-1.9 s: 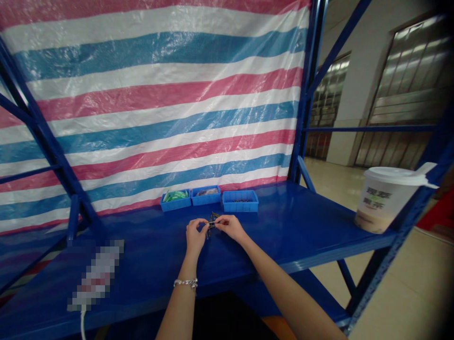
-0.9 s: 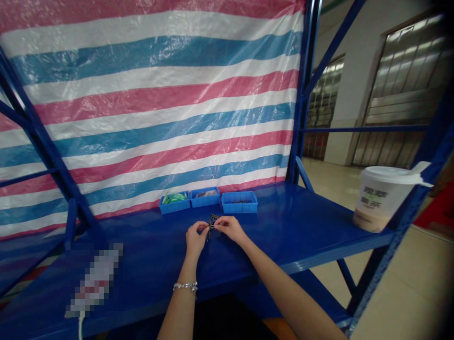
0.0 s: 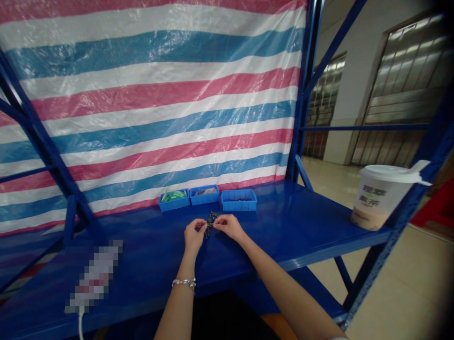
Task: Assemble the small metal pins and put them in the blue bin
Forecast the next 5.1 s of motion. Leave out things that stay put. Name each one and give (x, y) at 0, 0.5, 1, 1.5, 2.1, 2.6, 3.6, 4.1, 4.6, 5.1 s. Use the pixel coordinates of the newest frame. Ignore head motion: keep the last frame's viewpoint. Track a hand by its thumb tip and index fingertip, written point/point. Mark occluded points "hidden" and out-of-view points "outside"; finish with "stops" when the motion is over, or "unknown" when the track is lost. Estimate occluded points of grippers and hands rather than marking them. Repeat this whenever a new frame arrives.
right hand: (214, 226)/(214, 225) (214, 225)/(214, 225) (214, 223)/(214, 224) (214, 225)/(214, 225) (214, 226)/(214, 225) (213, 223)/(213, 225) (237, 204)/(238, 197) (216, 227)/(215, 226) (220, 224)/(214, 223) (214, 225)/(210, 224)

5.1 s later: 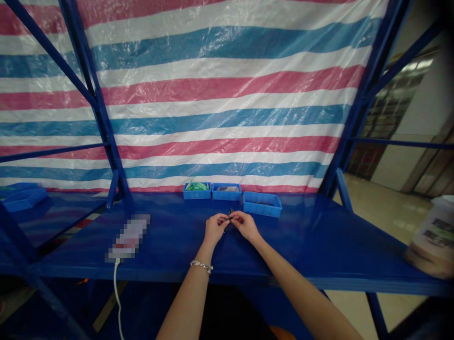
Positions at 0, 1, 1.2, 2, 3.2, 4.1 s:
left hand: (228, 222)/(229, 218) (226, 219)/(226, 218) (225, 219)/(226, 218) (225, 217)/(226, 218) (227, 214)/(225, 224) (222, 210)/(225, 221)

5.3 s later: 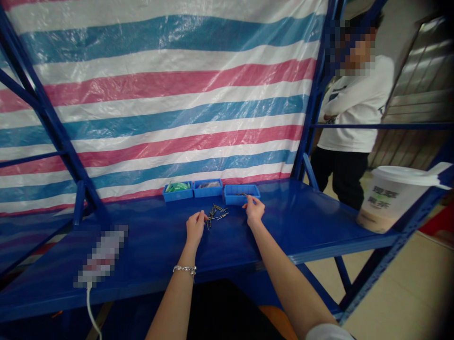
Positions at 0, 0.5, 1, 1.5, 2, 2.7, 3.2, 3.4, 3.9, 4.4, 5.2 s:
left hand: (204, 211)/(208, 220) (204, 211)/(208, 221) (204, 212)/(208, 221) (204, 213)/(208, 221) (211, 220)/(211, 217) stops

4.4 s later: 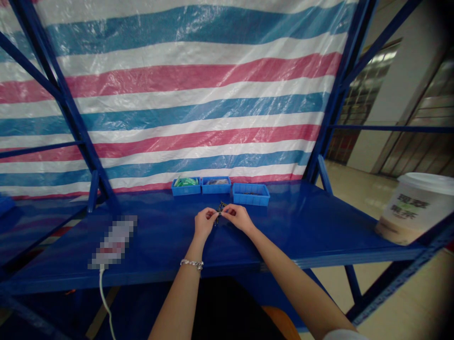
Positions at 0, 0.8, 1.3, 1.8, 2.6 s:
small metal pin: (220, 213) (219, 213) (220, 213) (220, 214) (251, 195)
right hand: (222, 214)/(223, 213) (221, 214)/(222, 213) (222, 214)/(222, 215) (222, 213)/(223, 214) (255, 196)/(255, 194)

